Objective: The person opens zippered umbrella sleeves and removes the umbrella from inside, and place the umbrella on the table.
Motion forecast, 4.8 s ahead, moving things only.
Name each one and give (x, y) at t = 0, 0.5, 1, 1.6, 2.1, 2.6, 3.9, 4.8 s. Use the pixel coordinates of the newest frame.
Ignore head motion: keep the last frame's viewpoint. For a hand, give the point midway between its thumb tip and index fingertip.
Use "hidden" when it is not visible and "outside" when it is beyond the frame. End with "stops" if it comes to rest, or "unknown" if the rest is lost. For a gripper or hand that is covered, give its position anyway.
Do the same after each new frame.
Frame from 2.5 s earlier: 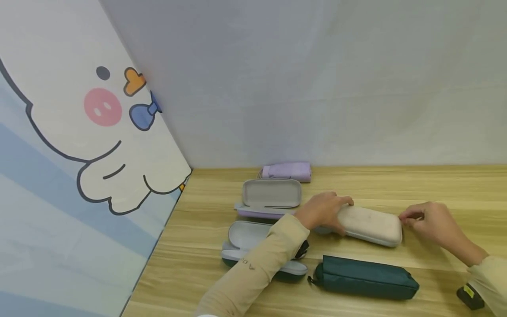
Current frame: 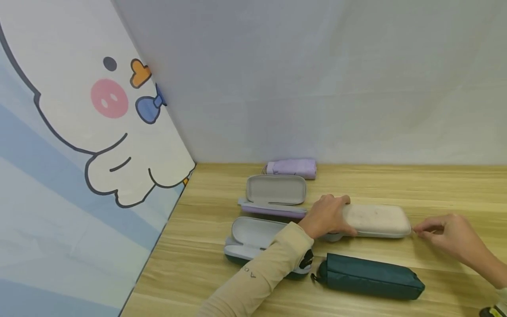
right hand: (403, 230) (402, 234) (397, 238) (392, 239) (388, 238) (378, 235) (359, 234) (346, 229)

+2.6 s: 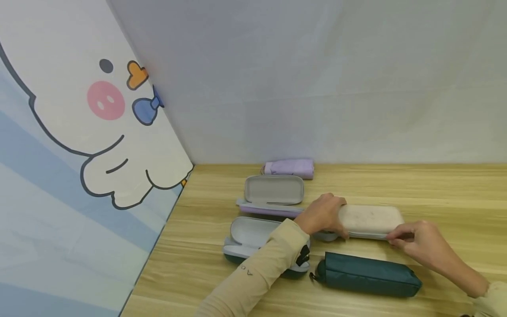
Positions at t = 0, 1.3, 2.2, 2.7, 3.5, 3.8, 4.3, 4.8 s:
beige zippered umbrella case: (364, 221) (363, 219) (364, 216) (365, 215) (369, 232) stops
left hand: (340, 218) (339, 219) (339, 212) (346, 207) (349, 232) (346, 238) stops
right hand: (376, 236) (357, 235) (343, 230) (365, 214) (367, 210) (360, 209) (358, 210) (367, 209)

